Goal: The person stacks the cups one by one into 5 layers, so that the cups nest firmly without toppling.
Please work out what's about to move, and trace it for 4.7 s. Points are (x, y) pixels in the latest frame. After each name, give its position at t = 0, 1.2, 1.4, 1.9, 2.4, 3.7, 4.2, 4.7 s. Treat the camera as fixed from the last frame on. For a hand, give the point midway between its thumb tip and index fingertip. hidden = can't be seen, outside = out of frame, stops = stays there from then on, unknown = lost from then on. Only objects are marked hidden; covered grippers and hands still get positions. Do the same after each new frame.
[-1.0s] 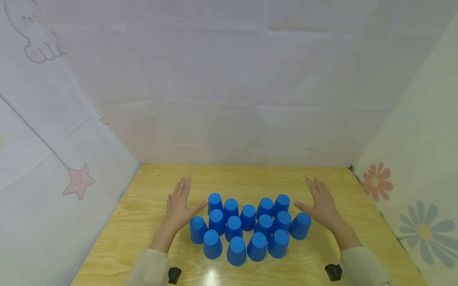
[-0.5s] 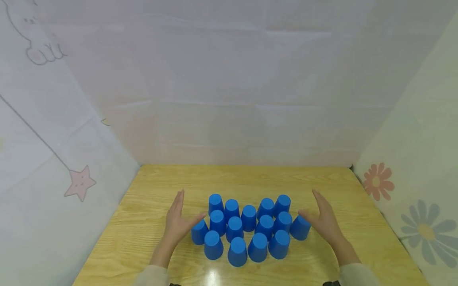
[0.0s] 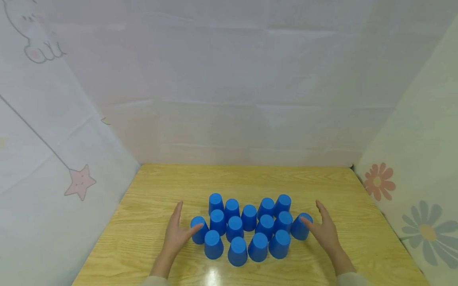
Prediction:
blue plastic cup: (302, 226) (302, 226) (302, 226) (308, 225) (315, 216) (294, 178) (283, 176) (272, 179)
left hand: (185, 213) (194, 223) stops
right hand: (304, 209) (297, 219) (297, 219) (304, 218) (311, 210) (291, 172) (278, 169) (267, 173)

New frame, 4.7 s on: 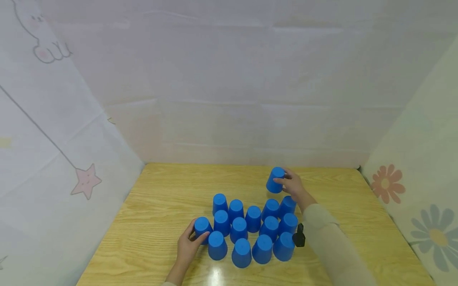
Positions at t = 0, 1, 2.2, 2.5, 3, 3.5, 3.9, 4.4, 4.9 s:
blue plastic cup: (276, 180) (265, 183) (257, 189) stops
blue plastic cup: (203, 230) (203, 230) (203, 230) (204, 230) (204, 230) (203, 231) (200, 230) (196, 222) (190, 204)
left hand: (197, 224) (198, 224) (198, 225) (198, 225) (198, 225) (198, 225) (194, 224) (190, 216) (185, 199)
right hand: (272, 174) (259, 177) (252, 184) (252, 184) (252, 182) (255, 179) (259, 177) unknown

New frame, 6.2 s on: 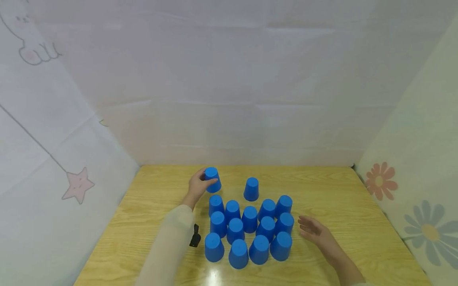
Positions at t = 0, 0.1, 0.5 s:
blue plastic cup: (213, 180) (214, 178) (224, 176)
left hand: (208, 174) (211, 173) (219, 170)
right hand: (293, 224) (292, 227) (290, 233)

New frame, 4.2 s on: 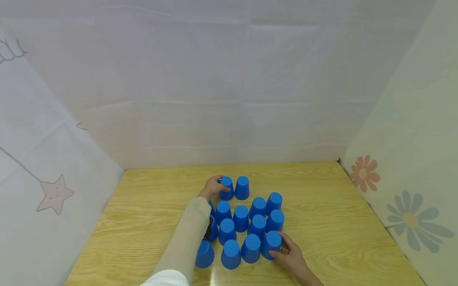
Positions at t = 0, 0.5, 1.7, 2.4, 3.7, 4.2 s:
blue plastic cup: (271, 245) (271, 246) (283, 244) (292, 231) (294, 188) (289, 181)
left hand: (222, 183) (221, 182) (204, 184) (185, 192) (184, 235) (189, 246)
right hand: (265, 240) (265, 240) (278, 237) (288, 226) (291, 185) (285, 178)

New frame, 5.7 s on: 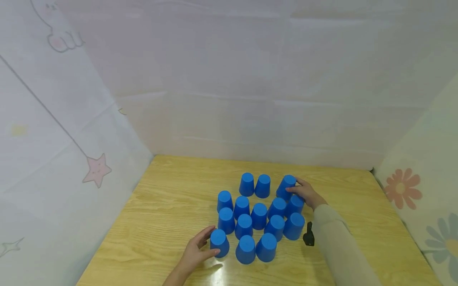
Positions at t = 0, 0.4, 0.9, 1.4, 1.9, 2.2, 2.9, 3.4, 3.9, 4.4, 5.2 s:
blue plastic cup: (220, 243) (219, 243) (220, 243) (220, 244) (220, 244) (220, 244) (218, 243) (214, 235) (207, 219) (205, 201) (210, 182)
left hand: (211, 237) (212, 238) (212, 238) (212, 238) (213, 240) (214, 240) (212, 239) (207, 231) (200, 216) (198, 198) (204, 178)
right hand: (283, 183) (279, 184) (277, 185) (276, 185) (277, 185) (277, 185) (281, 185) (289, 189) (299, 196) (303, 208) (296, 222)

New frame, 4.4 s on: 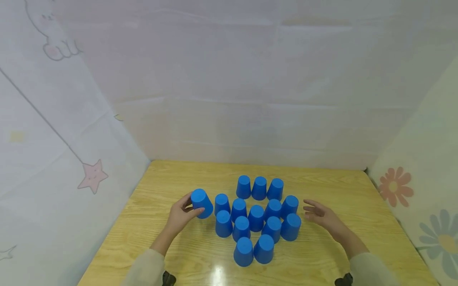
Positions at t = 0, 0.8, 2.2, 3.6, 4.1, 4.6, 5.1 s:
blue plastic cup: (202, 203) (207, 185) (218, 184) (227, 187) stops
left hand: (195, 200) (201, 181) (212, 180) (219, 183) (219, 184) (217, 184) (209, 185)
right hand: (299, 208) (293, 222) (285, 222) (285, 221) (285, 221) (286, 221) (291, 221)

